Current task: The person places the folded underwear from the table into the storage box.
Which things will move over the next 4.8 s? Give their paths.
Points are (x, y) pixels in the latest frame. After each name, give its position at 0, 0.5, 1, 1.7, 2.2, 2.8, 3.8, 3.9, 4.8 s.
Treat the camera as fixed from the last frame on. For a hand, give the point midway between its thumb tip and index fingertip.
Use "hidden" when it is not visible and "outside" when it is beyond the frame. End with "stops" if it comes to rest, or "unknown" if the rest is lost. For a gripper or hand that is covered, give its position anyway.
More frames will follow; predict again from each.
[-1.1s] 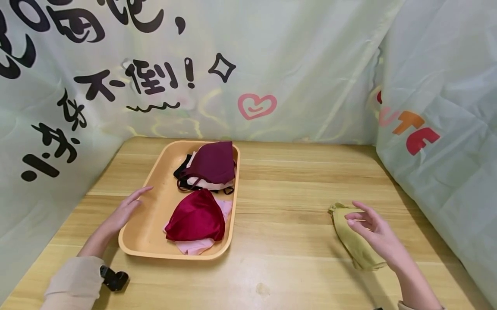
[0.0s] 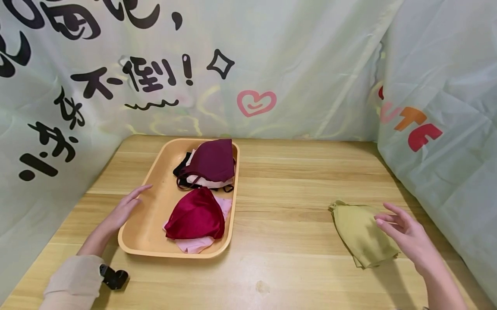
folded yellow-green bra: (363, 232) (363, 232) (363, 232) (363, 232) (362, 231) (352, 226) (327, 215) (326, 213) (310, 208)
right hand: (386, 213) (387, 219) (386, 223) (386, 224) (382, 223) (370, 216) (347, 205) (346, 204) (330, 201)

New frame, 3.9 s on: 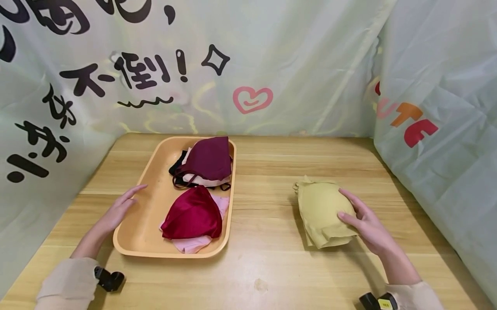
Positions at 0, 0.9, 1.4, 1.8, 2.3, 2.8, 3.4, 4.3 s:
folded yellow-green bra: (325, 213) (308, 209) (288, 205) (269, 200) (241, 200) (219, 200) (192, 205) (187, 213)
right hand: (343, 201) (328, 199) (307, 193) (287, 187) (260, 183) (237, 183) (206, 186) (198, 197)

